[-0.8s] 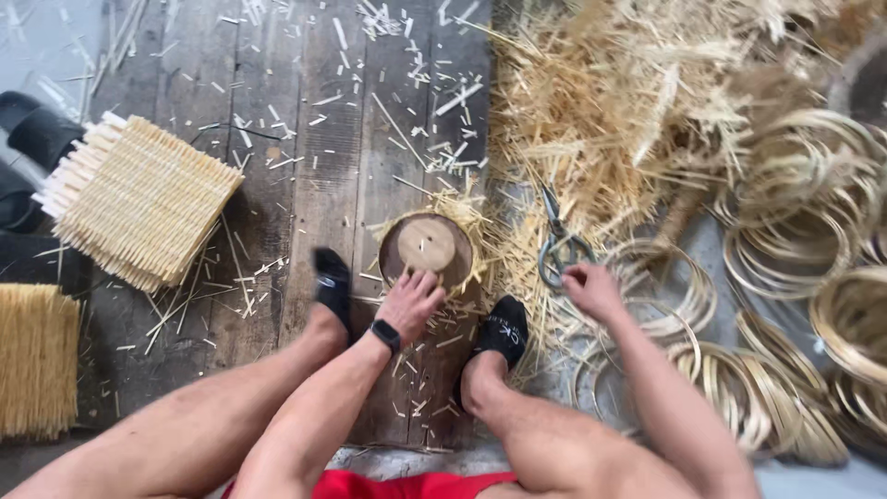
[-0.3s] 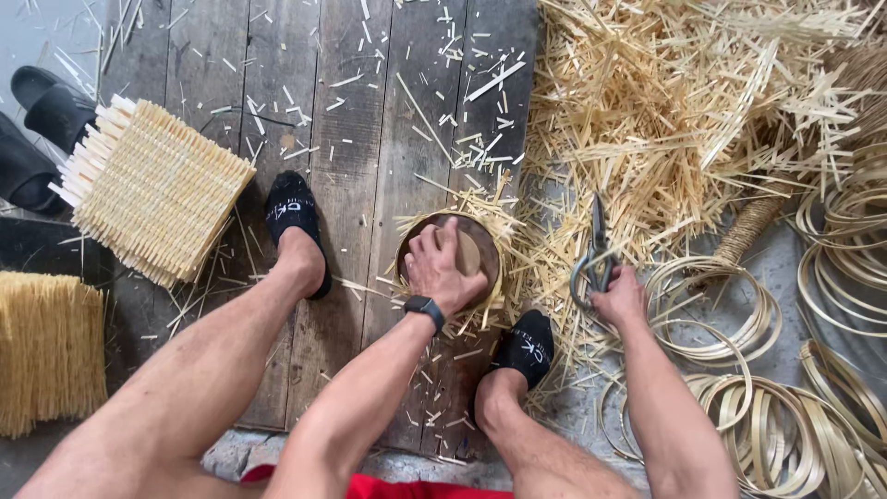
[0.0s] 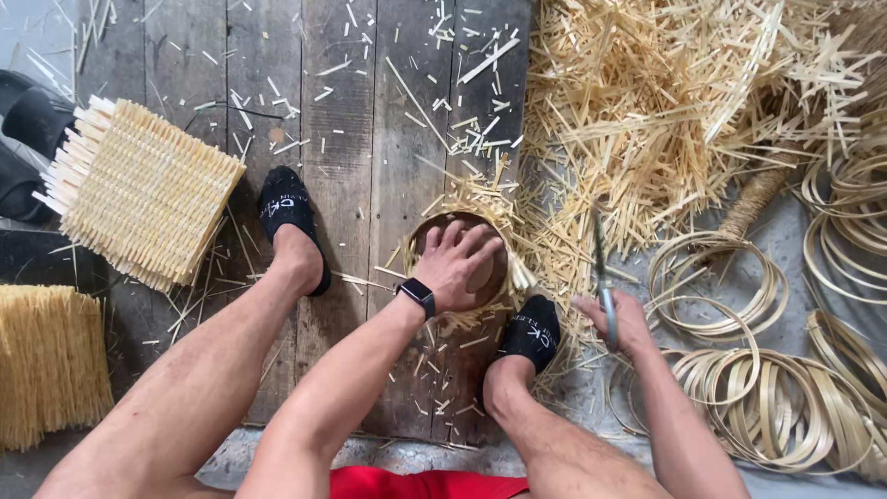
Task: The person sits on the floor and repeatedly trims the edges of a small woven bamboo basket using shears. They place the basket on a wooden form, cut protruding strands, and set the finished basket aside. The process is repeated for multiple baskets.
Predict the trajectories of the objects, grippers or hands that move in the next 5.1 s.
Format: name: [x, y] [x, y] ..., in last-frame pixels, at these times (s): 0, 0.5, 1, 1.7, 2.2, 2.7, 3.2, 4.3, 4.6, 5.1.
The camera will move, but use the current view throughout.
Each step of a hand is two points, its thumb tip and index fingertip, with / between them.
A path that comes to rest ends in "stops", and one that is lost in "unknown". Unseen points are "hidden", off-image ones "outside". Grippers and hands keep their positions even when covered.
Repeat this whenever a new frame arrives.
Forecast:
metal shears: [603, 280] [529, 246] [533, 246] [527, 243] [526, 238] [513, 241] [509, 241] [525, 244] [512, 240] [528, 245]
left hand: [472, 294]/[488, 229] [480, 294]/[467, 227] [482, 298]/[469, 229] [465, 300]/[474, 239] [478, 292]/[458, 230] [463, 296]/[468, 234] [469, 292]/[466, 234] [471, 289]/[455, 226] [459, 295]/[470, 237] [446, 306]/[479, 264]
right hand: [570, 300]/[594, 302] [558, 254]/[571, 255] [549, 254]/[569, 249] [552, 246]/[562, 244] [539, 250]/[559, 239] [535, 253]/[554, 236] [536, 251]/[552, 242] [545, 249]/[561, 248] [535, 248]/[552, 246] [543, 249]/[556, 252]

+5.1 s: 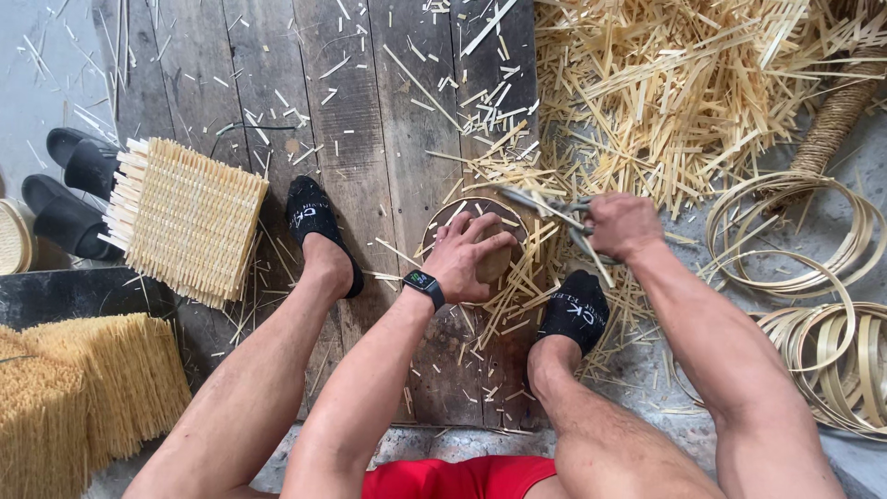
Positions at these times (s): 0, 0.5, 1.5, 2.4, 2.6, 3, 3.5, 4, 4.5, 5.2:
metal shears: [565, 213] [644, 185] [641, 176] stops
round wooden form: [477, 245] [481, 251] [491, 260] [491, 226] [520, 232] [548, 247] [532, 238] [476, 223] [475, 222] hidden
small woven bamboo basket: [477, 245] [484, 248] [493, 259] [488, 226] [510, 217] [469, 242] outside hidden hidden hidden
square woven bamboo mat: [187, 218] [187, 218] [187, 218] [187, 218] [187, 218] [187, 218] [187, 218] [187, 218] [173, 192] [448, 204]
left hand: [484, 289]/[512, 241] [454, 199]/[442, 188] [452, 232]/[444, 227] [464, 252]/[466, 239] [489, 241]/[484, 215] [427, 223]/[430, 236] [483, 197]/[490, 206] [279, 187]/[250, 165] [246, 229]/[203, 216] [432, 275]/[439, 244]
right hand: [583, 215]/[599, 217] [605, 234]/[621, 210] [564, 228]/[564, 221] [530, 248]/[533, 248] [518, 244]/[525, 223] [581, 261]/[547, 239] [568, 244]/[537, 228] [520, 230]/[503, 241] [518, 236]/[503, 255] [545, 214]/[527, 216]

